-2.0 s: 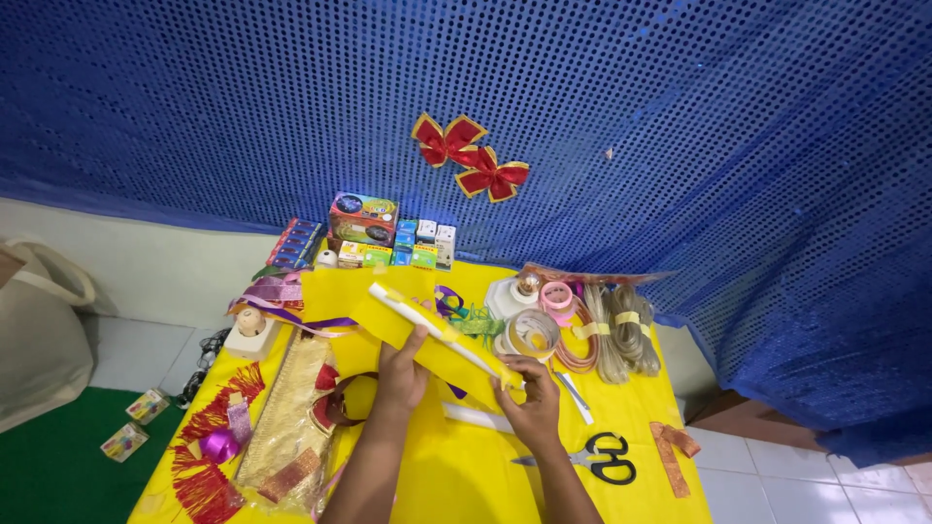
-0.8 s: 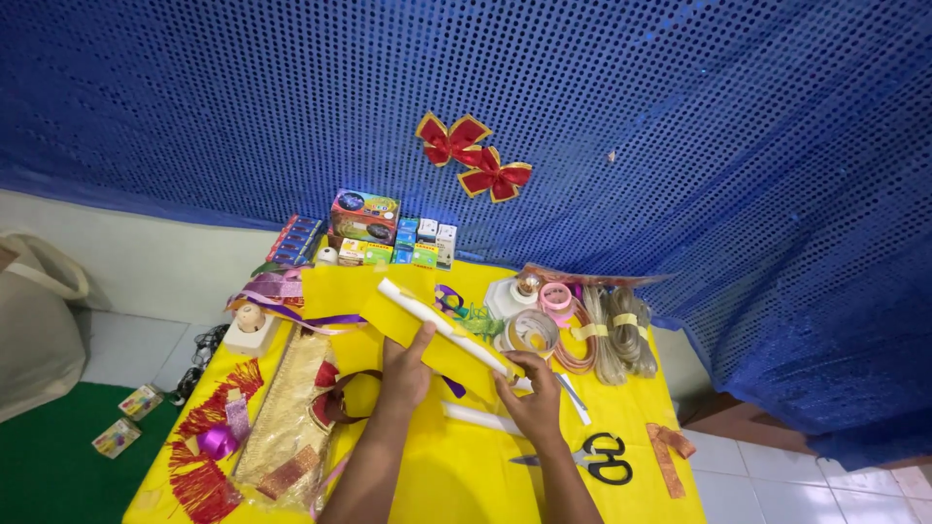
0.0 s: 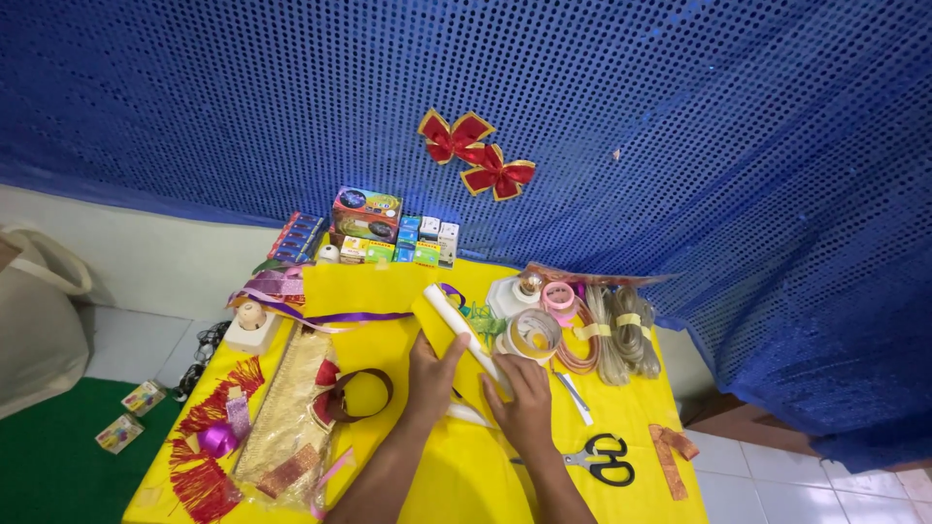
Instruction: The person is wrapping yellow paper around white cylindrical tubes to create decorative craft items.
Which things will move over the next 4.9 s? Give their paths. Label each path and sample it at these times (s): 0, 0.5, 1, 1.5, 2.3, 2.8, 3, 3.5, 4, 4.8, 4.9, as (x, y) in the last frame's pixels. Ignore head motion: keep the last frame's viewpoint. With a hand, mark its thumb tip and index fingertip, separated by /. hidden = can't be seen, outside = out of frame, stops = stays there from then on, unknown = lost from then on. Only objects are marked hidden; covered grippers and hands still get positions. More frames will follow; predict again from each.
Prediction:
white tube with yellow paper taped on: (466, 344) (467, 341) (466, 340) (462, 343) (463, 341) (459, 338) (450, 335) stops
left hand: (465, 335)/(453, 319) (470, 336)/(455, 321) (471, 337)/(455, 322) (459, 331)/(440, 319) (459, 331)/(441, 318) (447, 324)/(430, 308) (431, 320)/(416, 306) (424, 321)/(414, 305) (430, 322)/(420, 318) (431, 322)/(423, 306) (431, 321)/(422, 309)
right hand: (484, 375)/(493, 355) (484, 376)/(490, 355) (483, 377)/(486, 354) (471, 381)/(471, 355) (475, 382)/(477, 356) (475, 386)/(471, 369) (506, 377)/(517, 361) (500, 371)/(514, 351) (545, 359)/(512, 351) (515, 361)/(503, 359) (514, 360)/(502, 360)

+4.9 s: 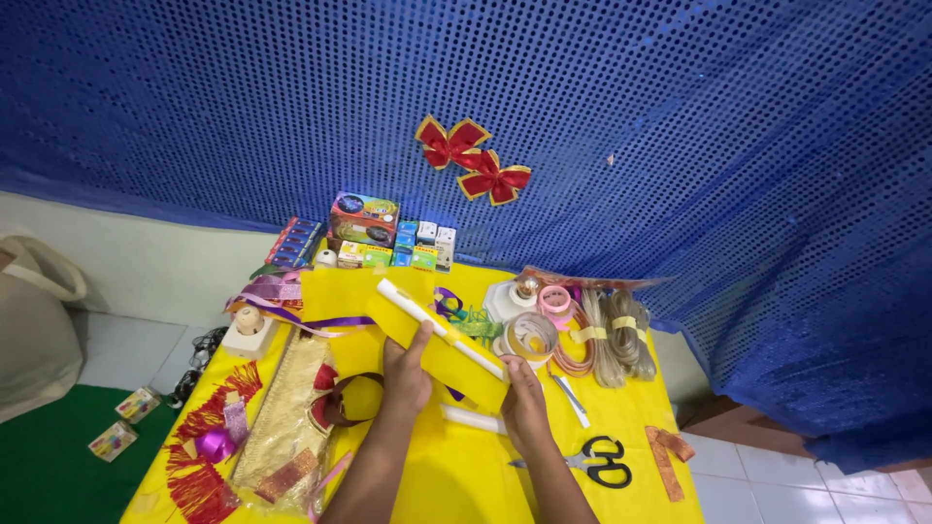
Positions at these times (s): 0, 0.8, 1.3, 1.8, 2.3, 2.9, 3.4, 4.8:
white tube with yellow paper taped on: (443, 335) (442, 334) (440, 337) (440, 335) (465, 369) (486, 410) (485, 408) (484, 364)
left hand: (427, 324)/(418, 312) (427, 323)/(423, 309) (425, 320)/(418, 305) (422, 320)/(417, 307) (463, 350)/(464, 339) (498, 396)/(501, 373) (496, 390)/(499, 368) (490, 361)/(481, 337)
right hand: (510, 362)/(497, 362) (495, 368)/(496, 369) (484, 377)/(490, 368) (482, 381)/(494, 368) (515, 371)/(510, 351) (521, 362)/(517, 351) (535, 356)/(527, 346) (489, 376)/(504, 358)

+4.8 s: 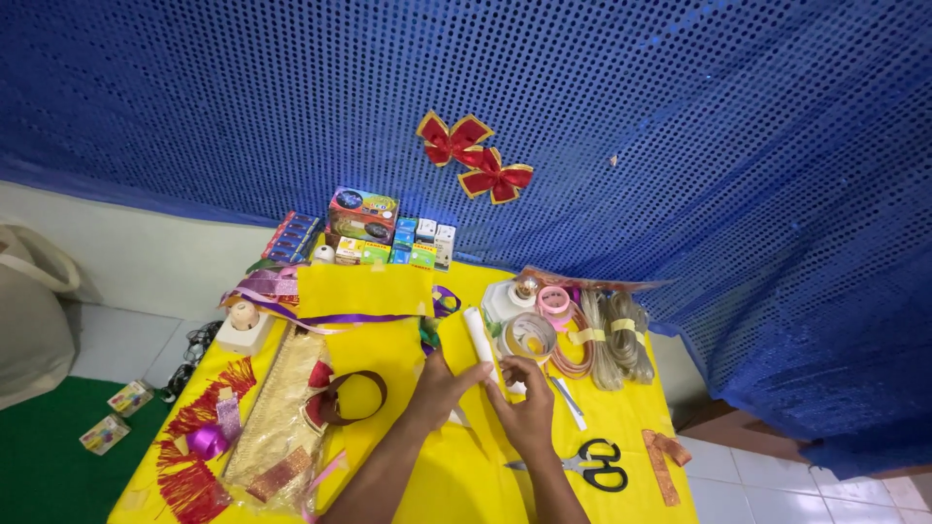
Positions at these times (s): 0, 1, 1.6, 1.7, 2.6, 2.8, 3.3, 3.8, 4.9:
white tube with yellow paper taped on: (482, 367) (470, 372) (476, 372) (481, 371) (496, 373) (497, 374) (492, 374) (492, 372) (523, 357)
left hand: (488, 364)/(480, 339) (450, 342)/(451, 326) (459, 349)/(451, 334) (467, 355)/(459, 340) (481, 374)/(472, 359) (482, 378)/(473, 360) (479, 378)/(474, 365) (465, 369)/(461, 356) (490, 384)/(478, 362)
right hand: (487, 378)/(502, 361) (476, 388)/(493, 361) (474, 385)/(492, 362) (474, 386)/(492, 361) (495, 377)/(506, 373) (499, 376)/(507, 374) (494, 379)/(501, 365) (487, 386)/(512, 370) (555, 357)/(545, 349)

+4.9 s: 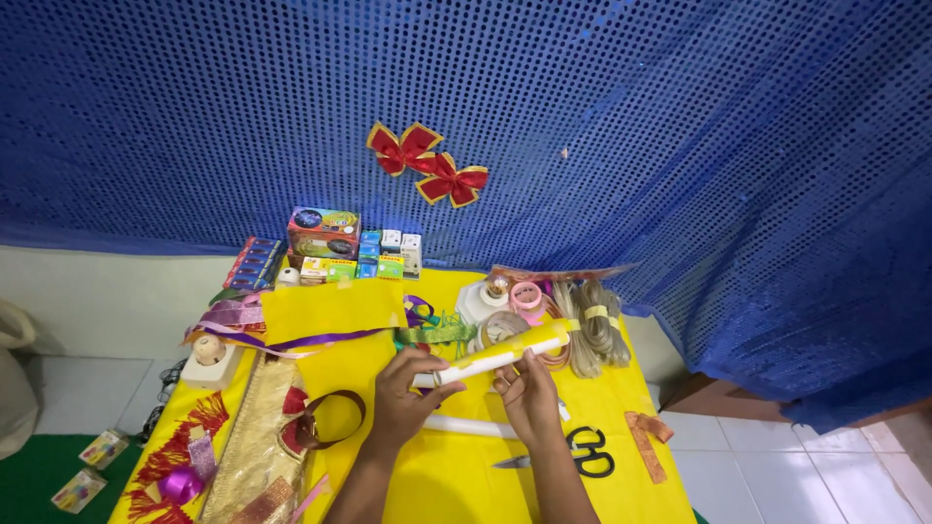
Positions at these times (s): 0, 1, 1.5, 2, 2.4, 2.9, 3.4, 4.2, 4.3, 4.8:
white tube with yellow paper taped on: (495, 355) (506, 360) (510, 360) (512, 357) (510, 350) (500, 342) (508, 347) (515, 348) (514, 349) (503, 349)
left hand: (463, 386)/(448, 366) (471, 393)/(456, 376) (469, 391)/(456, 374) (471, 390)/(453, 375) (469, 386)/(457, 379) (470, 389)/(469, 387) (472, 390)/(471, 386) (459, 384)/(456, 376) (459, 384)/(454, 376) (455, 375)/(442, 355)
right hand: (528, 351)/(518, 344) (524, 351)/(525, 344) (528, 354)/(529, 346) (529, 355)/(529, 342) (519, 360)/(522, 341) (496, 372)/(500, 346) (499, 370)/(510, 345) (514, 360)/(510, 345) (524, 355)/(511, 345) (529, 351)/(523, 345)

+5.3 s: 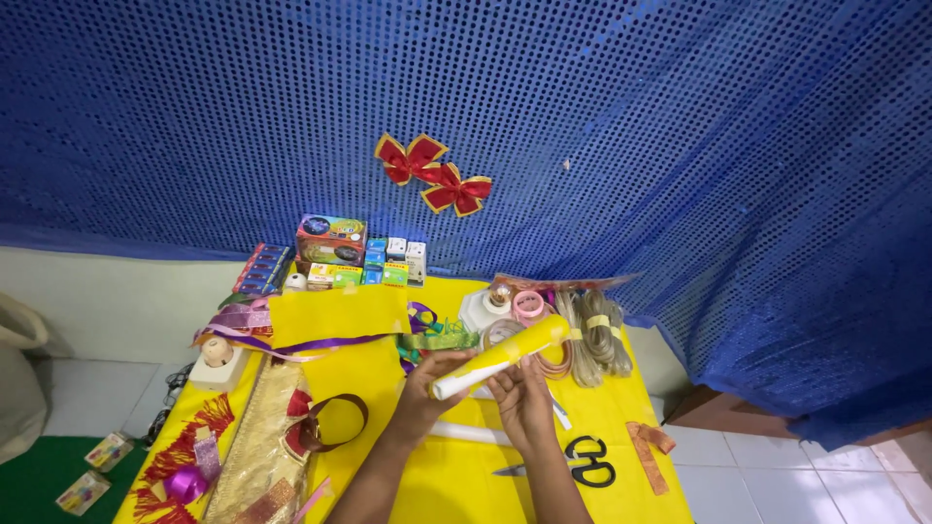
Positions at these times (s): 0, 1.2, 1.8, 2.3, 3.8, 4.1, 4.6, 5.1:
white tube with yellow paper taped on: (499, 358) (475, 366) (470, 364) (459, 360) (484, 382) (483, 390) (465, 381) (445, 359)
left hand: (469, 389)/(467, 359) (459, 375)/(450, 351) (463, 375)/(445, 352) (452, 365)/(435, 349) (481, 398)/(483, 373) (479, 399)/(483, 377) (473, 385)/(457, 378) (441, 356)/(424, 370)
right hand: (524, 358)/(517, 348) (508, 363)/(504, 360) (502, 363)/(498, 354) (489, 366)/(480, 376) (480, 407)/(488, 396) (478, 410)/(479, 402) (441, 451)/(453, 394) (464, 426)/(465, 408)

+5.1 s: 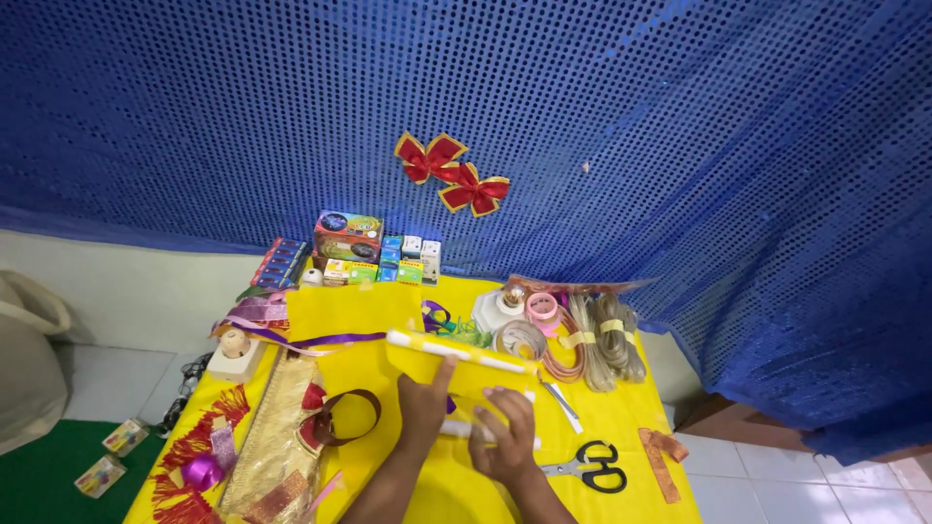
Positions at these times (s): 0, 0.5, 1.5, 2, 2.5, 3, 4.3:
white tube with yellow paper taped on: (459, 360) (450, 354) (494, 380) (482, 376) (465, 366) (467, 366) (481, 316)
left hand: (454, 357)/(437, 371) (449, 352)/(431, 342) (490, 395)/(487, 371) (482, 384)/(465, 377) (464, 373)/(424, 375) (469, 369)/(442, 355) (486, 325)/(479, 316)
right hand: (477, 427)/(479, 410) (491, 382)/(493, 378) (477, 419)/(497, 395) (458, 428)/(452, 409) (473, 412)/(469, 407) (482, 405)/(482, 399) (490, 339)/(492, 310)

